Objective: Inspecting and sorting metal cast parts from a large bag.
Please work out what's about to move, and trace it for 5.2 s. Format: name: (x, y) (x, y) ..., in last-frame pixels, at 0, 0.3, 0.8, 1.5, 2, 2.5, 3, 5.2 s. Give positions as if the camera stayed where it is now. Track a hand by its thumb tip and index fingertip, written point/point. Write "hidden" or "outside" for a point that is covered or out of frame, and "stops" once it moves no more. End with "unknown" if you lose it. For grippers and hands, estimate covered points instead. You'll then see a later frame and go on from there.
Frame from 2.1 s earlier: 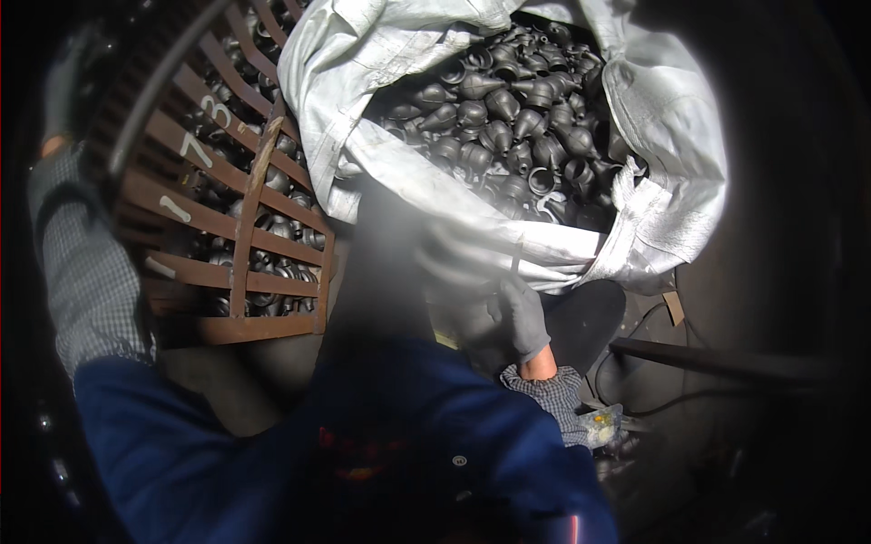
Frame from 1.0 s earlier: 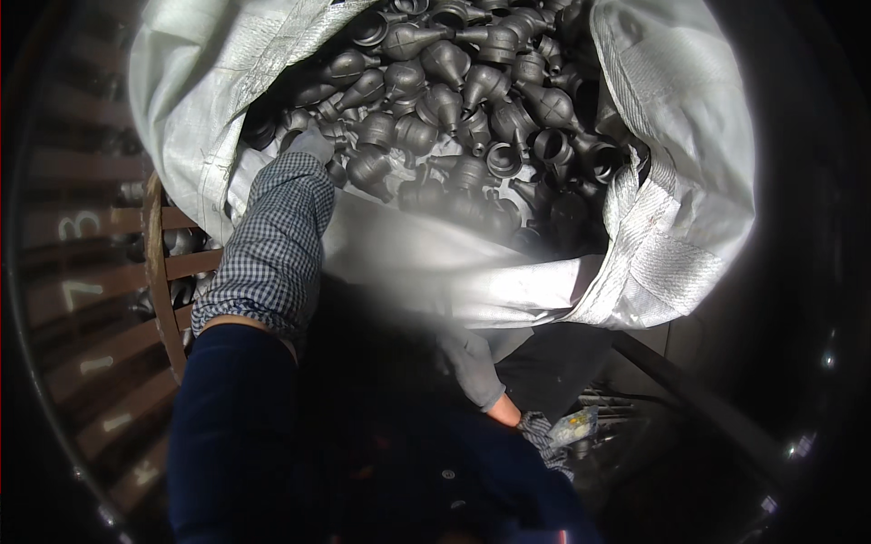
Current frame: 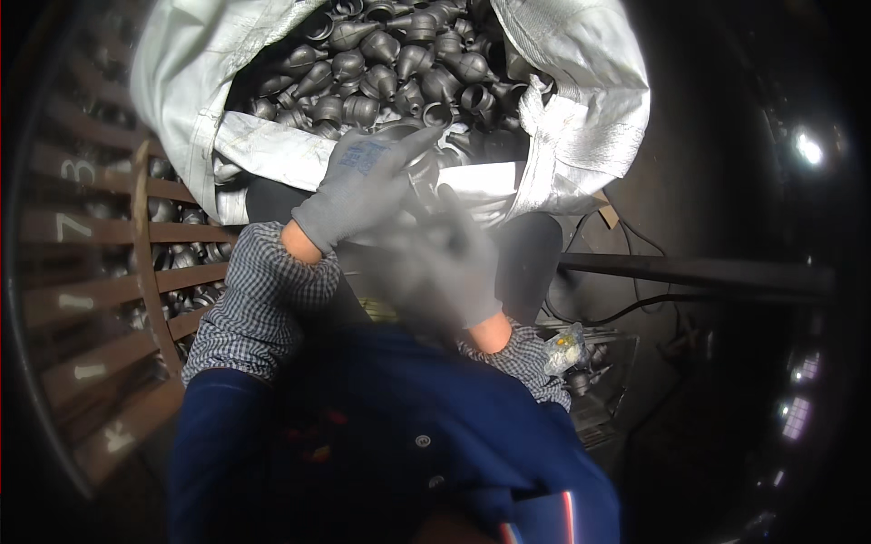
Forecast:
thin metal scraper blade: hidden (431, 207) (513, 213) (437, 223) (428, 224) (466, 218) (468, 221) (482, 220)
gray bulb-shaped metal casting: (412, 160) (408, 181) (408, 205) (363, 207) (364, 203) (379, 200) (388, 208) (388, 223)
left hand: (410, 179)/(437, 135) (417, 190)/(434, 137) (355, 190)/(387, 179) (328, 182)/(372, 174) (325, 180)/(358, 169) (340, 186)/(353, 153) (337, 183)/(357, 157) (339, 184)/(359, 193)
right hand: (419, 238)/(447, 186) (434, 235)/(449, 196) (451, 236)/(459, 209) (414, 277)/(411, 236) (402, 281)/(408, 235) (425, 257)/(427, 226) (451, 245)/(429, 230) (455, 243)/(438, 241)

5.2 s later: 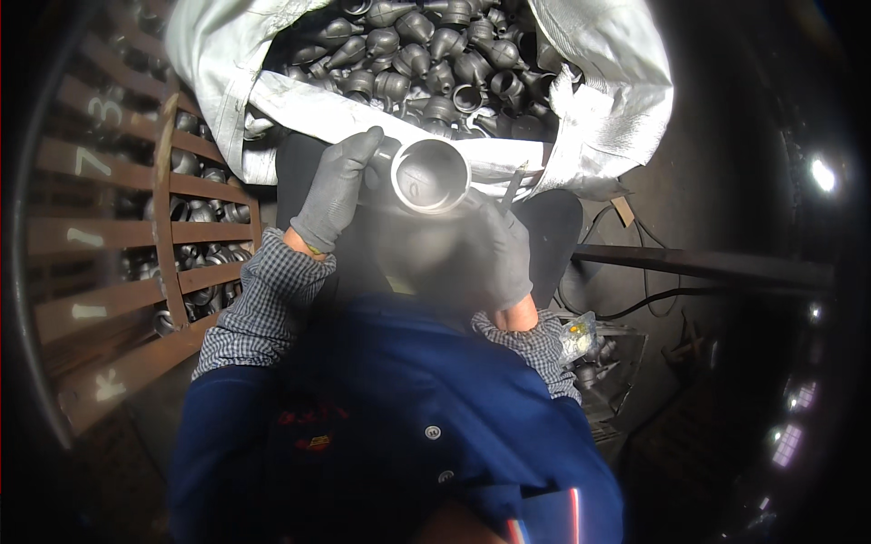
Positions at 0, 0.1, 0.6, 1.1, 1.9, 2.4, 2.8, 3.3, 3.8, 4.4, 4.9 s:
thin metal scraper blade: (513, 188) (509, 192) (507, 190) (500, 194) (489, 200) hidden hidden hidden hidden hidden hidden
gray bulb-shaped metal casting: (422, 181) (426, 174) (433, 173) (440, 182) (375, 129) hidden hidden hidden hidden hidden hidden
left hand: (379, 137)/(395, 151) (379, 136)/(397, 147) (387, 130)/(407, 146) (392, 136)/(415, 148) (374, 116)/(371, 83) unknown
right hand: (486, 206)/(469, 205) (489, 206)/(469, 223) (498, 205)/(467, 227) (494, 210)/(455, 219) (481, 208)/(451, 210) (442, 222)/(431, 218) (434, 228)/(423, 221) (447, 222)/(431, 225) (445, 228)/(431, 226) (447, 232)/(435, 232) (457, 215)/(441, 208)

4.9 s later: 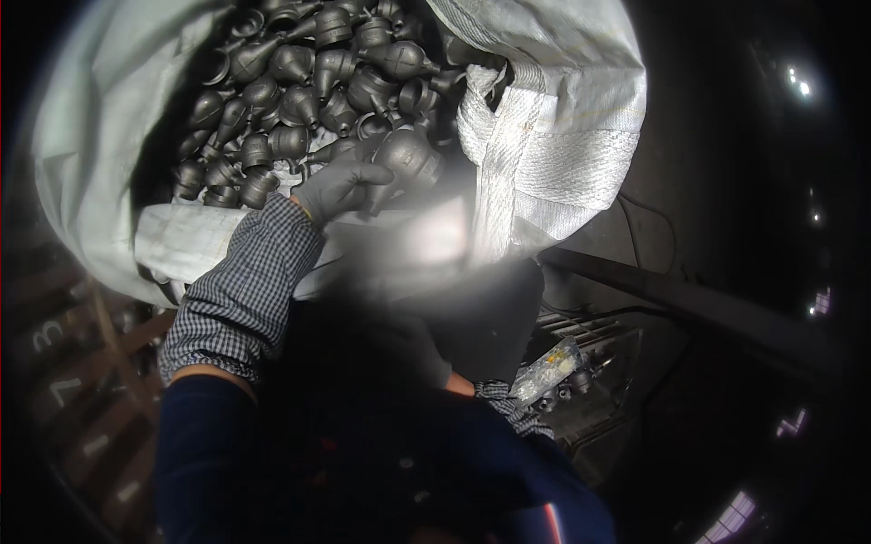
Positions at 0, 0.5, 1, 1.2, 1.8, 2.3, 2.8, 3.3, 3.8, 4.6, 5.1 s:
thin metal scraper blade: hidden (393, 286) (390, 333) (391, 349) (354, 366) (350, 364) (353, 362) (380, 351) (409, 327) (405, 322) (415, 314)
gray bulb-shaped metal casting: (406, 162) (326, 202) (325, 227) (324, 233) (320, 253) (323, 246) (317, 245) (325, 239) (335, 242) (349, 256) (367, 258)
left hand: (390, 175)/(410, 150) (244, 229)/(296, 206) (236, 280)/(275, 259) (239, 296)/(286, 282) (245, 316)/(298, 327) (330, 372)/(335, 311) (246, 308)/(293, 298) (244, 309)/(281, 286) (237, 321)/(253, 287) (243, 333)/(264, 304) (270, 359)/(281, 325)
right hand: (371, 334)/(355, 323) (356, 329)/(348, 307) (338, 384)/(330, 344) (335, 394)/(325, 354) (323, 410)/(304, 372) (321, 405)/(302, 373) (324, 407)/(309, 368) (332, 391)/(342, 332) (371, 364)/(367, 317) (396, 346)/(381, 355) (404, 338)/(379, 328)

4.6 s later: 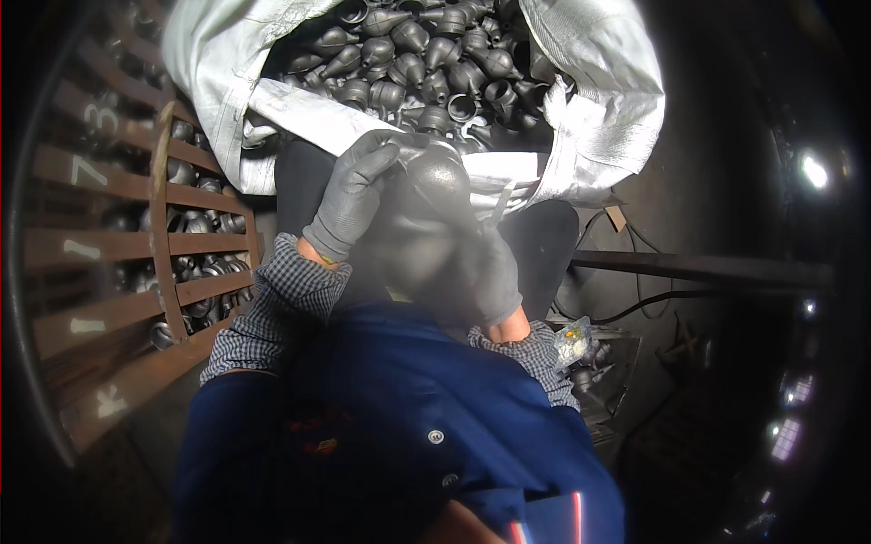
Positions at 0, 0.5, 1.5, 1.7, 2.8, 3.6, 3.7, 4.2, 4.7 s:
thin metal scraper blade: (502, 203) (505, 206) (560, 225) (573, 235) (628, 281) (553, 208) stops
gray bulb-shaped metal casting: (431, 182) (443, 191) (429, 195) (433, 178) (579, 389) stops
left hand: (392, 145)/(413, 137) (419, 162)/(427, 152) (415, 169)/(431, 146) (428, 151)/(446, 113) (436, 125)/(440, 124) (502, 170)/(499, 161) (501, 171)/(497, 162) stops
right hand: (490, 222)/(467, 237) (491, 225)/(466, 220) (523, 233)/(512, 211) (527, 255)/(501, 251) (605, 287)/(600, 271) (557, 223)/(567, 205) stops

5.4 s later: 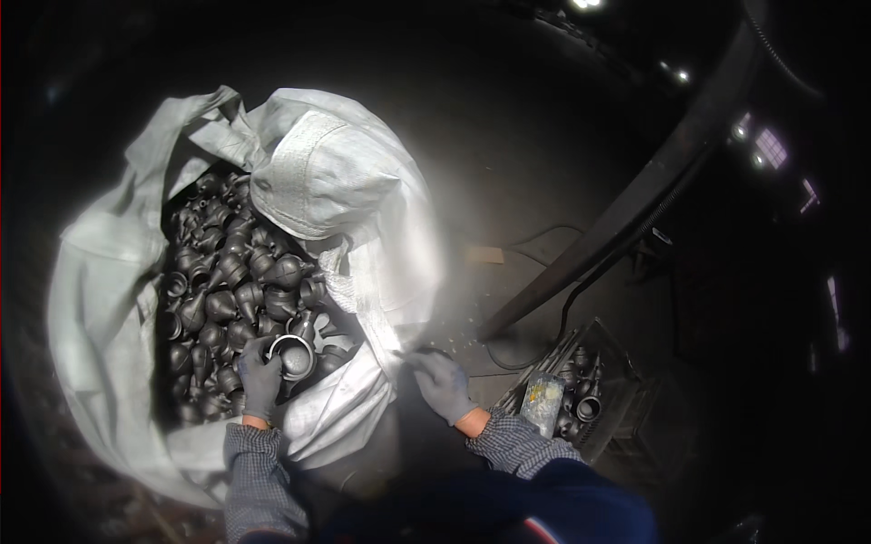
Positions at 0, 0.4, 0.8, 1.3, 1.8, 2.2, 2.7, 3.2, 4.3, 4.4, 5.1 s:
thin metal scraper blade: (406, 358) (364, 372) (341, 412) (357, 398) (356, 412) (355, 414) (361, 407) (361, 407) (344, 463) (342, 465) (332, 472)
gray bulb-shaped metal casting: (291, 356) (301, 444) (323, 481) (317, 451) (317, 456) (315, 453) (320, 459) (322, 458) (304, 472) stops
left hand: (274, 358)/(273, 340) (279, 446)/(269, 416) (301, 482)/(286, 457) (274, 462)/(272, 440) (283, 463)/(280, 445) (282, 462)/(281, 446) (276, 469)/(283, 452) (282, 470)/(290, 457) (284, 483)/(293, 454) (282, 484)/(290, 453) (279, 487)/(286, 458)
right hand: (416, 371)/(413, 357) (371, 401)/(363, 382) (350, 443)/(339, 430) (360, 428)/(356, 431) (359, 444)/(352, 444) (360, 453)/(346, 430) (364, 434)/(363, 441) (364, 433)/(356, 432) (380, 476)/(351, 460) (379, 478)/(349, 461) (376, 472)/(338, 473)

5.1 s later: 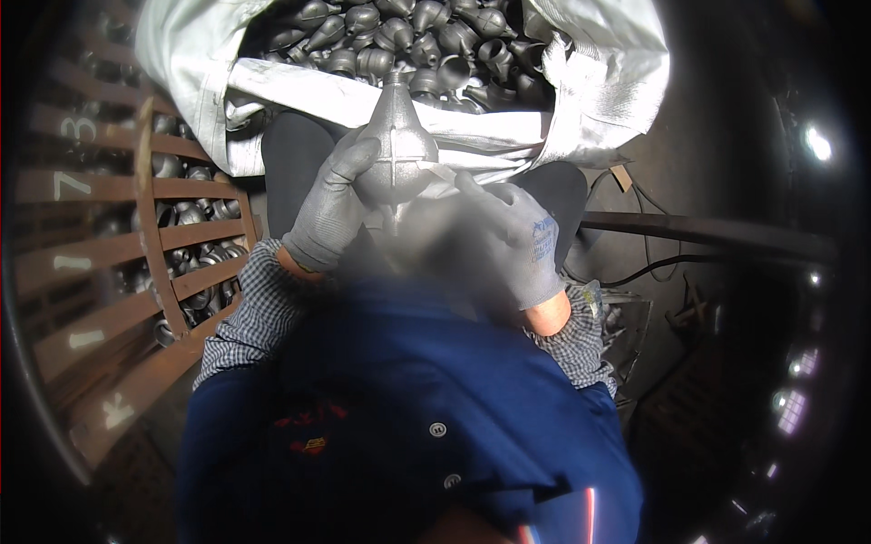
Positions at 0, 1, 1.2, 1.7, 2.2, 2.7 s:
thin metal scraper blade: (444, 173) (430, 182) (433, 180) (444, 174) (426, 184) (419, 190)
left hand: (366, 143)/(395, 127) (380, 147)/(371, 125) (375, 147)/(378, 127) (376, 147)/(390, 129) (376, 143)/(379, 125) (369, 143)/(377, 123)
right hand: (482, 214)/(459, 176) (467, 226)/(447, 192) (475, 222)/(454, 186) (486, 214)/(463, 177) (467, 227)/(445, 191) (457, 227)/(436, 206)

